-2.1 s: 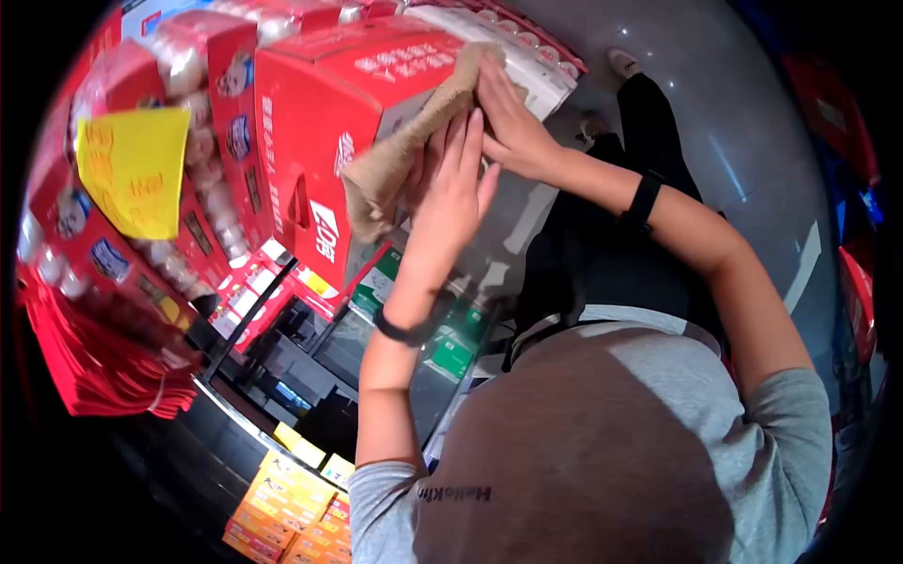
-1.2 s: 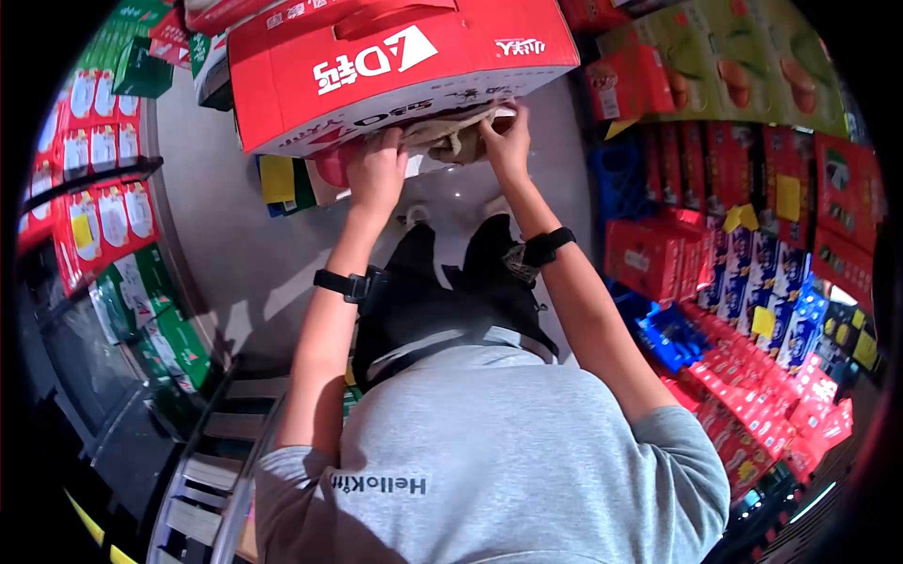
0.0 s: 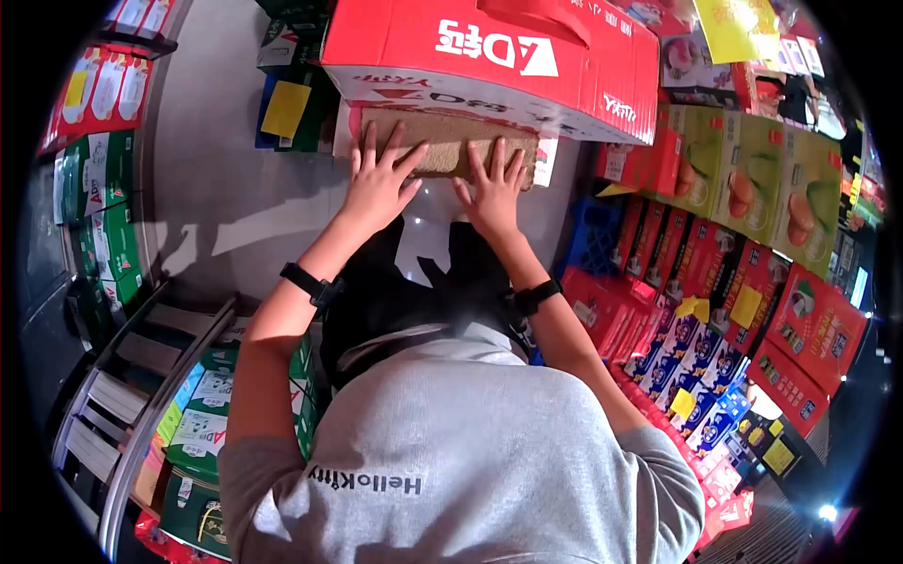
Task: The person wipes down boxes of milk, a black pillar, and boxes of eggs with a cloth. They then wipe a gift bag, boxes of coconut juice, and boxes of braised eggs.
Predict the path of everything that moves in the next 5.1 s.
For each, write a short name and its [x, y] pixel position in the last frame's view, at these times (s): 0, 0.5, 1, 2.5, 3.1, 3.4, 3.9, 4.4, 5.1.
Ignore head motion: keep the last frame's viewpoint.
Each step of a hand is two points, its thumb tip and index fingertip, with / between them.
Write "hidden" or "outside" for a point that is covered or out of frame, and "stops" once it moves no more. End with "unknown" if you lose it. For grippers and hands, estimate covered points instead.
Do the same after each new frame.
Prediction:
tan cleaning cloth: [444, 144] [402, 139] [470, 144] [525, 163] [548, 172] [556, 124] [530, 144] [532, 129] [574, 120]
left hand: [415, 175]/[424, 139] [382, 174]/[379, 129] [461, 189]/[464, 146] [478, 206]/[511, 162] [535, 214]/[554, 178] [562, 177]/[567, 138] [537, 195]/[539, 154] [536, 174]/[537, 138] [571, 148]/[574, 114]
right hand: [455, 178]/[470, 140] [410, 168]/[416, 129] [467, 171]/[481, 140] [514, 173]/[539, 160] [565, 175]/[537, 163] [559, 129]/[530, 114] [532, 154]/[511, 148] [530, 129]/[518, 118] [583, 143]/[579, 130]

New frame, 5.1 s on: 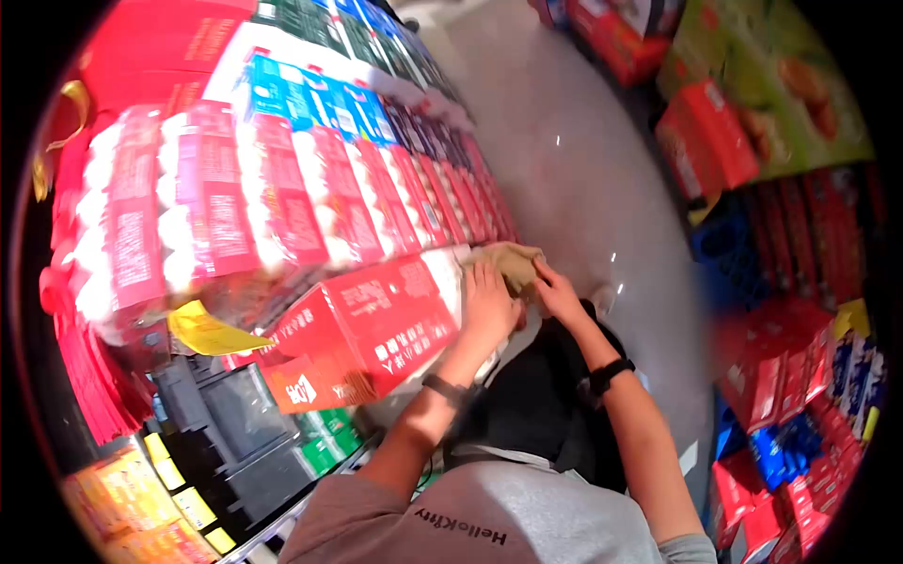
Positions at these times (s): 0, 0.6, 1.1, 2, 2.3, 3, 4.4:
tan cleaning cloth: [504, 265] [272, 122] [160, 196] [229, 232] [212, 185] [215, 209] [232, 101]
left hand: [516, 299]/[494, 263] [355, 165]/[270, 155] [201, 162]/[133, 225] [292, 234]/[242, 281] [258, 163]/[203, 176] [263, 217]/[211, 230] [261, 81]/[235, 103]
right hand: [530, 279]/[532, 255] [281, 148]/[277, 92] [198, 186]/[156, 195] [246, 196]/[210, 218] [240, 151]/[208, 163] [248, 205]/[217, 215] [248, 84]/[231, 93]

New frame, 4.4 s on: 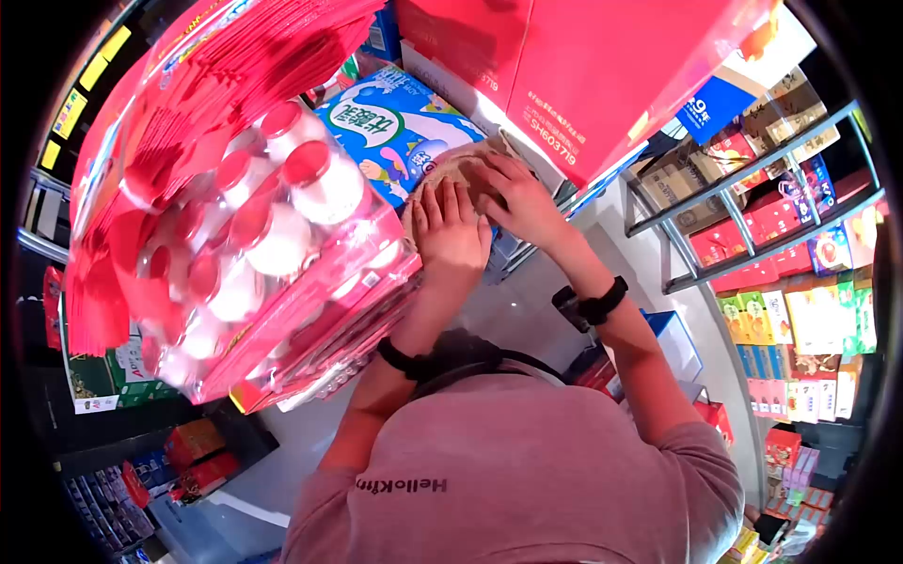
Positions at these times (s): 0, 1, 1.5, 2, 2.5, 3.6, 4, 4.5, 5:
tan cleaning cloth: [463, 175] [454, 190] [446, 179] [448, 174] [502, 175] [655, 116] [689, 53] [666, 85] [716, 30]
left hand: [482, 216]/[459, 181] [474, 215]/[439, 188] [465, 192]/[436, 165] [457, 195]/[435, 167] [489, 209]/[464, 182] [606, 154]/[587, 113] [701, 76]/outside [668, 117]/[679, 68] [703, 69]/[718, 24]
right hand: [481, 199]/[474, 169] [469, 193]/[462, 167] [451, 190]/[443, 151] [458, 179]/[453, 147] [511, 206]/[505, 172] [639, 138]/[657, 100] [668, 65]/[704, 23] [649, 101]/[667, 68] [705, 34]/[735, 10]

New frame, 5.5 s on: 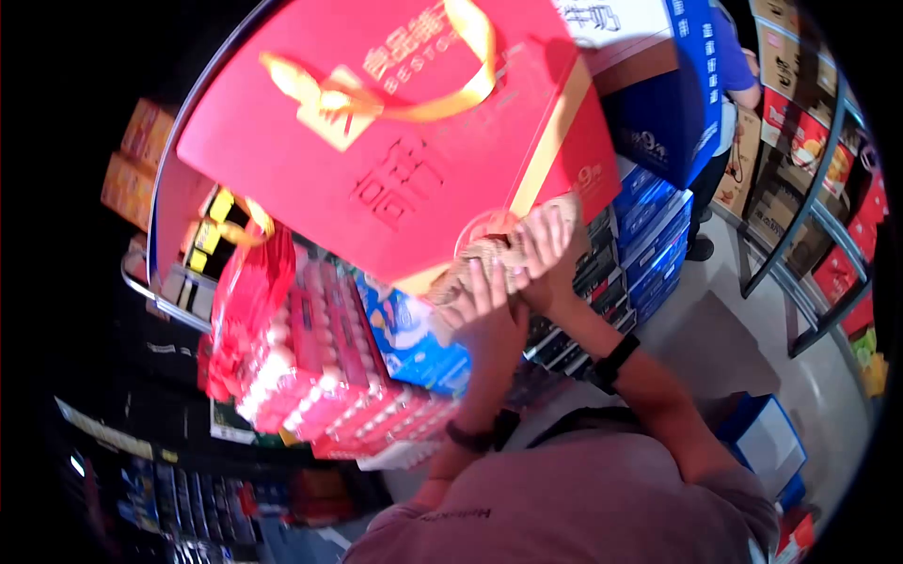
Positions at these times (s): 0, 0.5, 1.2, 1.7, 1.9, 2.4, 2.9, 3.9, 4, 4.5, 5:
tan cleaning cloth: [497, 262] [531, 279] [538, 299] [563, 311] [548, 326] [548, 440] outside outside outside hidden hidden
left hand: [519, 296]/[491, 262] [541, 315]/[526, 278] [548, 320]/[557, 290] [569, 336]/[580, 307] [551, 346]/[557, 324] [535, 462]/[549, 444] outside outside outside unknown
right hand: [515, 254]/[515, 219] [536, 279]/[537, 246] [548, 307]/[575, 273] [562, 318]/[578, 301] [555, 337]/[567, 322] [547, 458]/[554, 450] outside outside outside outside unknown

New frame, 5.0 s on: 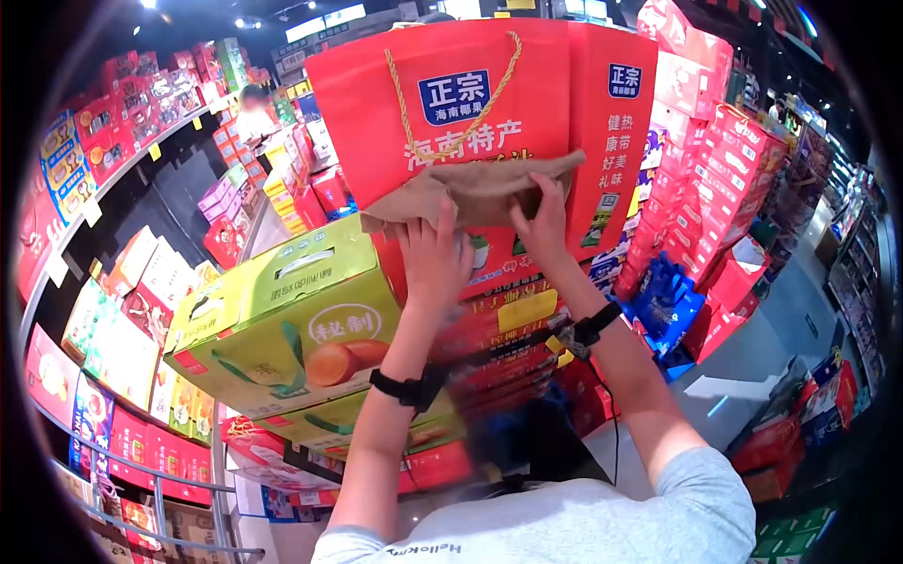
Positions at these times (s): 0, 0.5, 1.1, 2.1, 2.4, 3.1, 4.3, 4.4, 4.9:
tan cleaning cloth: [473, 190] [477, 174] [445, 187] [358, 373] [362, 378] [370, 384] [407, 378] [411, 394] [439, 491]
left hand: [465, 229]/[434, 186] [455, 229]/[438, 185] [443, 231]/[419, 170] [374, 375]/[342, 357] [361, 387]/[345, 369] [346, 407]/[330, 397] [399, 406]/[386, 399] [407, 421]/[395, 419] [453, 486]/[452, 484]
right hand: [513, 194]/[534, 163] [515, 160]/[537, 140] [456, 214]/[456, 176] [413, 389]/[392, 380] [398, 409]/[390, 401] [409, 349]/[396, 344] [417, 391]/[408, 371] [425, 400]/[419, 375] [461, 473]/[439, 468]

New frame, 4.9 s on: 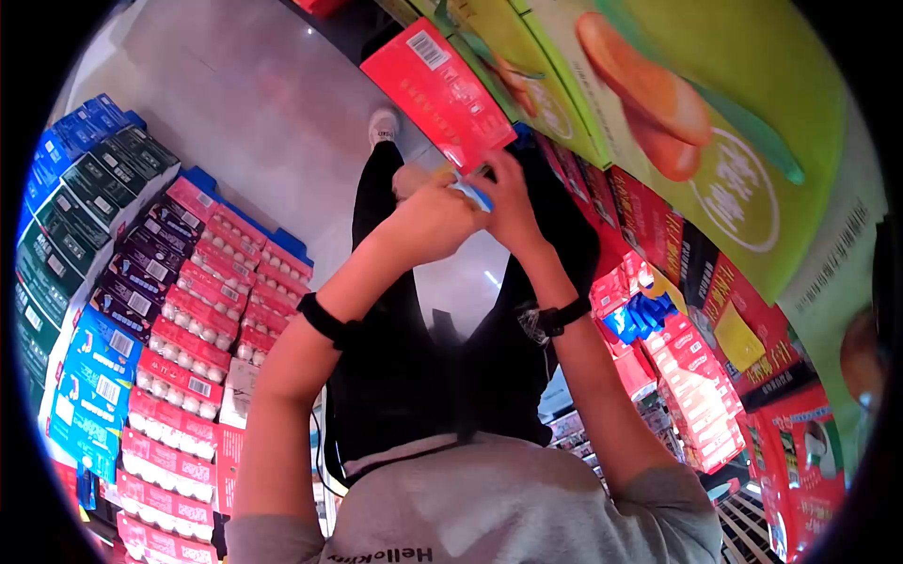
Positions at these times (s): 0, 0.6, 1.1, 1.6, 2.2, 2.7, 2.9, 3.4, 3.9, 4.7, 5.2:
tan cleaning cloth: [430, 180] [454, 193] [453, 130] [412, 74] [435, 96] [431, 92] [460, 127] [417, 84] [398, 72] [387, 46] [393, 84]
left hand: [462, 225]/[468, 221] [426, 181]/[417, 177] [433, 138]/[415, 123] [407, 91]/[388, 79] [439, 109]/[414, 107] [433, 105]/[388, 96] [459, 140]/[420, 125] [415, 110]/[409, 108] [414, 105]/[419, 98] [379, 49]/[372, 44] [412, 95]/[417, 88]
right hand: [481, 198]/[478, 159] [479, 201]/[479, 192] [457, 154]/[485, 122] [413, 103]/[426, 59] [435, 105]/[453, 69] [444, 111]/[463, 76] [464, 144]/[484, 111] [396, 111]/[384, 77] [390, 118]/[385, 97] [362, 51]/[381, 51] [378, 80]/[373, 58]

